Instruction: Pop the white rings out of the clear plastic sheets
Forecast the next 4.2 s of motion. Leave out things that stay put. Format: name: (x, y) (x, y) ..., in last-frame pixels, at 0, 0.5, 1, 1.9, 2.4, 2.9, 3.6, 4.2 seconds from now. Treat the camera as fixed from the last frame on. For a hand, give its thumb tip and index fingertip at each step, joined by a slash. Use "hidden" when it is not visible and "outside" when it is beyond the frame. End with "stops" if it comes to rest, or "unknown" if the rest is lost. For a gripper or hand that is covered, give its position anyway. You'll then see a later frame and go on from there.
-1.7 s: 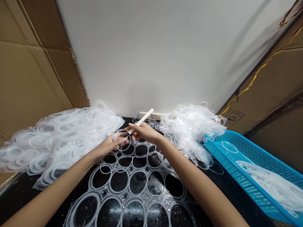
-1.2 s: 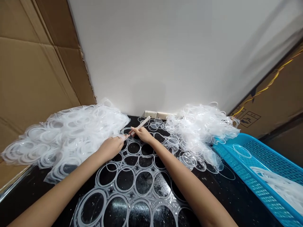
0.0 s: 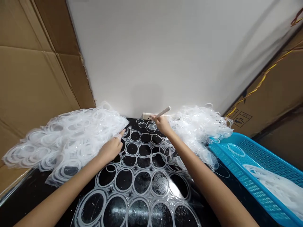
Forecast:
white-handled craft knife: (161, 113) (189, 136) hidden outside outside outside outside outside
clear plastic sheet with punched holes: (140, 183) (140, 183) (140, 183) (137, 180) (209, 117) hidden hidden hidden
bunch of white rings: (118, 137) (156, 151) outside hidden hidden hidden hidden hidden
tangled heap of clear plastic scraps: (198, 131) (198, 131) (198, 131) (198, 131) (198, 131) (198, 131) (203, 129) (209, 127)
left hand: (122, 141)/(126, 132) (162, 140)/(170, 145) outside (156, 158)/(154, 159) (228, 83)/(220, 81) (201, 167)/(207, 146) unknown
right hand: (152, 115)/(149, 117) (179, 135)/(170, 141) outside outside outside outside outside outside

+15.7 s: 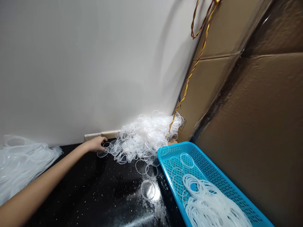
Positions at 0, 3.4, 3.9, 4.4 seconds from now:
left hand: (109, 148)/(110, 145) (161, 126)/(162, 124) (39, 172)/(43, 167) outside

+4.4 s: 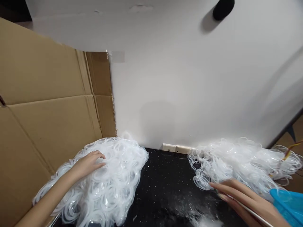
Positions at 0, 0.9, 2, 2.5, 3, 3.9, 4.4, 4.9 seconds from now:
white-handled craft knife: (249, 211) (166, 151) hidden outside hidden hidden hidden hidden
clear plastic sheet with white rings: (111, 173) (111, 134) hidden (216, 138) (249, 174) outside hidden hidden
left hand: (105, 159)/(105, 157) (114, 102)/(113, 100) outside/(258, 171) (195, 62)/(188, 62) (192, 56)/(177, 66) (227, 197)/(208, 140) (167, 207)/(166, 193) (129, 119)/(125, 111)
right hand: (204, 179)/(193, 173) (156, 147)/(148, 143) unknown

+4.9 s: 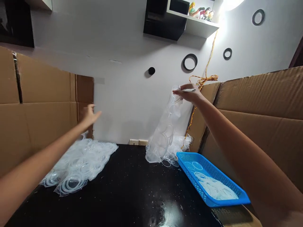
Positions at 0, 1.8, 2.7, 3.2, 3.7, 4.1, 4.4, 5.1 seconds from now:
white-handled craft knife: hidden (188, 92) (221, 99) (223, 98) (184, 115) (179, 184) (177, 169) (159, 180)
clear plastic sheet with white rings: hidden (165, 142) (141, 134) (141, 149) (137, 127) (134, 168) stops
left hand: (104, 111)/(103, 109) (155, 145)/(153, 137) unknown

